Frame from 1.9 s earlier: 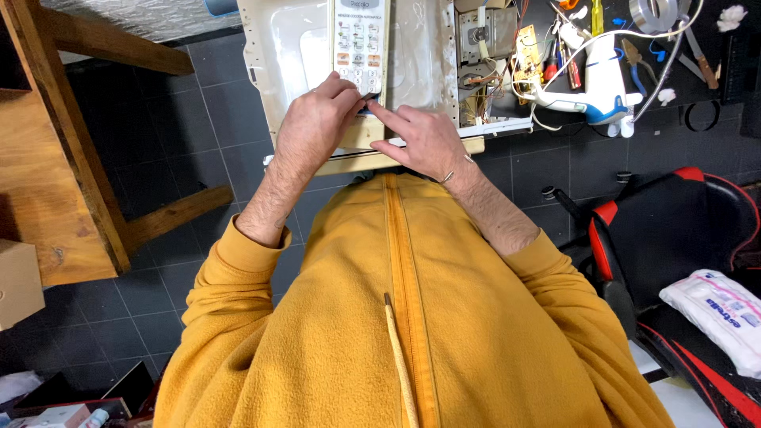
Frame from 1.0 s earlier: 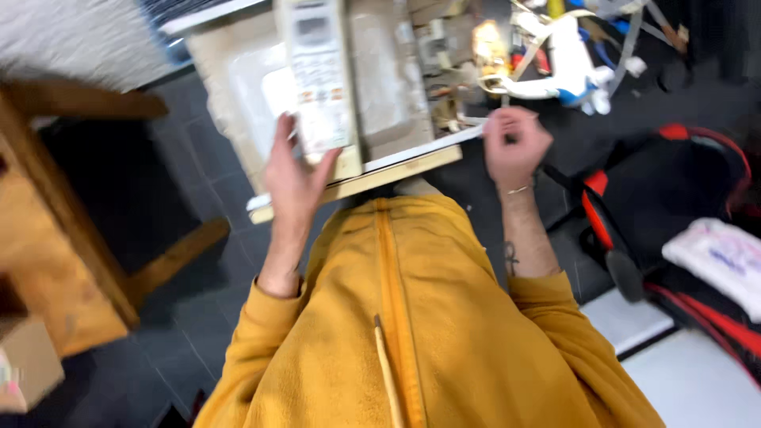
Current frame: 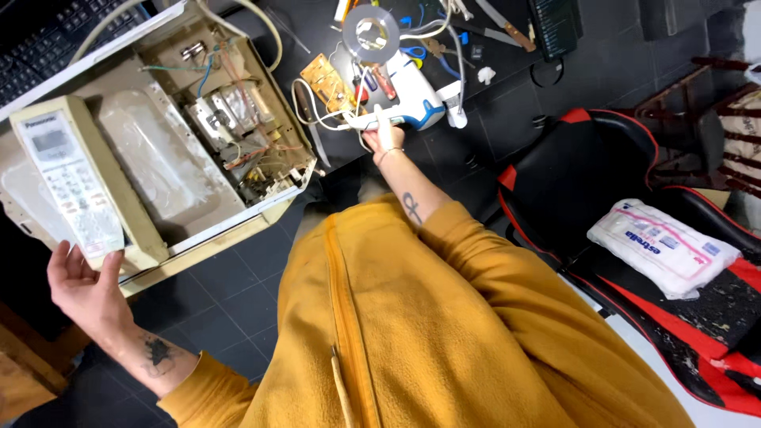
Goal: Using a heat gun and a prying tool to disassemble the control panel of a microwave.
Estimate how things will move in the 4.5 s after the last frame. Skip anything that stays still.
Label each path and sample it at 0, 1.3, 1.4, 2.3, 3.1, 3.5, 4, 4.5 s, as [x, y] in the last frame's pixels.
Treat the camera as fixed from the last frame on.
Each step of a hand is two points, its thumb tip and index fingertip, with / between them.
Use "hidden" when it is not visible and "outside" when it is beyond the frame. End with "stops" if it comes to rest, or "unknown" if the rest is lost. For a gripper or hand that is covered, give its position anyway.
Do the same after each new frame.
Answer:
white and blue hair dryer: [413, 95] [477, 175] [473, 195] [252, 167] [75, 123] [83, 128] [62, 115] [68, 172]
left hand: [120, 245]/[68, 239] [118, 251]/[40, 230] [105, 252]/[45, 228] [108, 258]/[49, 233] [119, 251]/[60, 244] [113, 254]/[60, 247] stops
right hand: [377, 103]/[373, 114] [457, 223]/[445, 197] [455, 247]/[436, 212] [243, 244]/[232, 158] [102, 206]/[107, 195] [104, 194]/[95, 184] [31, 190]/[7, 156] outside

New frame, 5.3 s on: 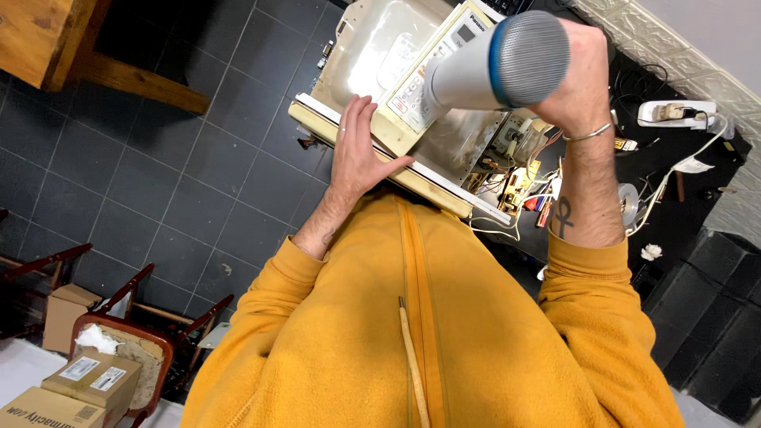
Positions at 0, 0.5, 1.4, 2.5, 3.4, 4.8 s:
white and blue hair dryer: [493, 69] [490, 75] [487, 66] [480, 77] [505, 57] [475, 74]
right hand: [508, 52]/[513, 43] [513, 59]/[511, 56] [508, 49]/[530, 60] [501, 67]/[523, 68] [516, 55]/[537, 50] [495, 57]/[514, 43]

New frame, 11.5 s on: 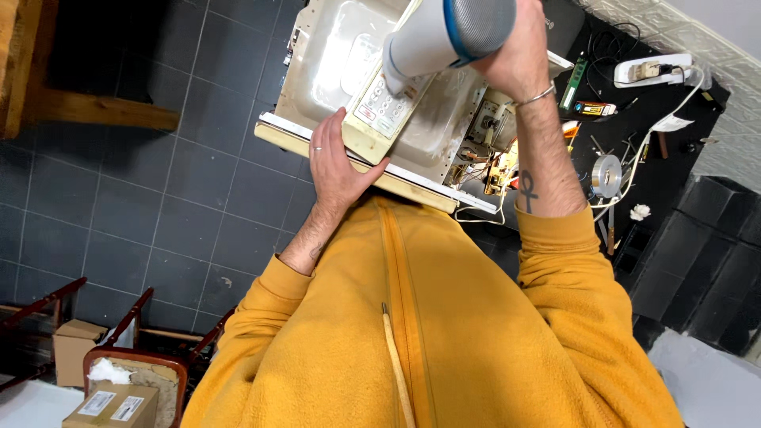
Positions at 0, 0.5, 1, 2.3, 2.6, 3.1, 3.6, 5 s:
white and blue hair dryer: [446, 32] [427, 73] [451, 106] [425, 91] [430, 92] [468, 97] [469, 94] [455, 82]
left hand: [387, 158]/[342, 110] [388, 155]/[342, 109] [386, 156]/[340, 111] [381, 166]/[331, 131] [379, 163]/[328, 129] [383, 164]/[330, 125] [383, 166]/[335, 122] [380, 162]/[339, 129]
right hand: [450, 20]/[466, 3] [449, 69]/[459, 68] [460, 93]/[459, 84] [442, 81]/[448, 85] [444, 79]/[453, 86] [478, 79]/[479, 86] [479, 72]/[490, 85] [469, 65]/[468, 63]

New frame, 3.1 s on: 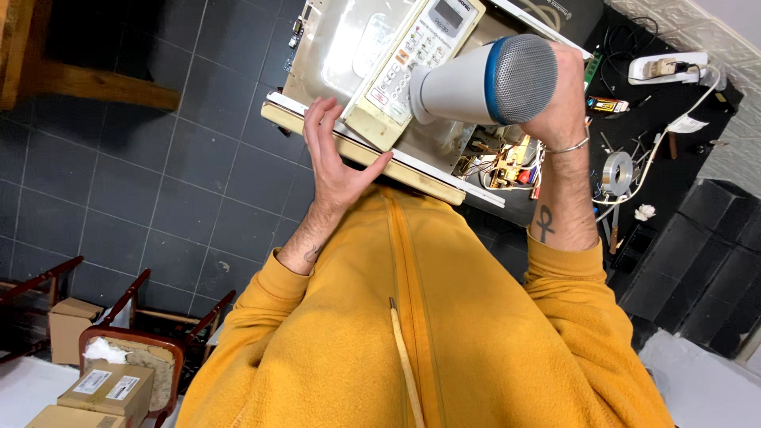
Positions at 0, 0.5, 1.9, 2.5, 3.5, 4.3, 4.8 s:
white and blue hair dryer: [485, 84] [487, 81] [472, 68] [467, 48] [489, 29] [448, 75] [450, 66]
left hand: [395, 151]/[342, 107] [394, 153]/[346, 105] [390, 149]/[350, 112] [389, 148]/[349, 113] [392, 151]/[343, 108] [390, 147]/[322, 107] [390, 148]/[322, 106]
right hand: [498, 66]/[498, 73] [499, 58]/[510, 72] [489, 50]/[487, 48] [486, 36]/[489, 42] [501, 26]/[506, 24] [464, 56]/[461, 52] [466, 55]/[470, 56]

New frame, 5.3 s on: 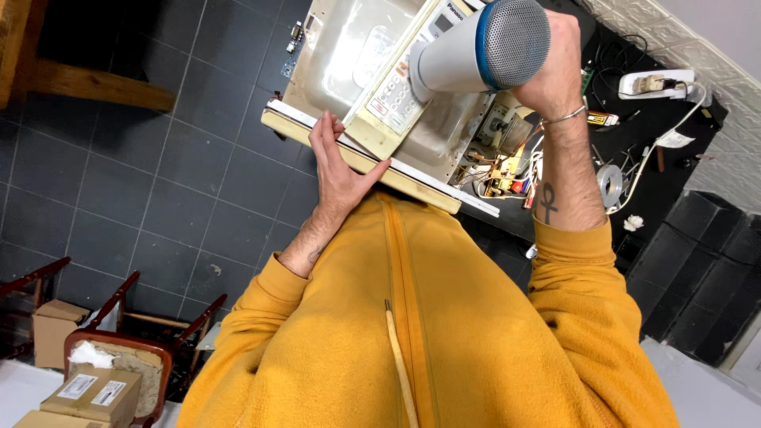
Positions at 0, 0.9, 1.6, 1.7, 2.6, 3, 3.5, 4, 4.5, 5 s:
white and blue hair dryer: [482, 52] [489, 46] [519, 29] [521, 27] [472, 44] [438, 73] [435, 77] [436, 90] [458, 111] [488, 95]
right hand: [501, 42]/[521, 52] [506, 39]/[521, 43] [523, 31]/[534, 28] [523, 29]/[535, 27] [479, 49]/[484, 40] [452, 72]/[454, 59] [449, 70]/[450, 62] [453, 78]/[459, 85] [465, 98]/[471, 93] [502, 82]/[503, 72]

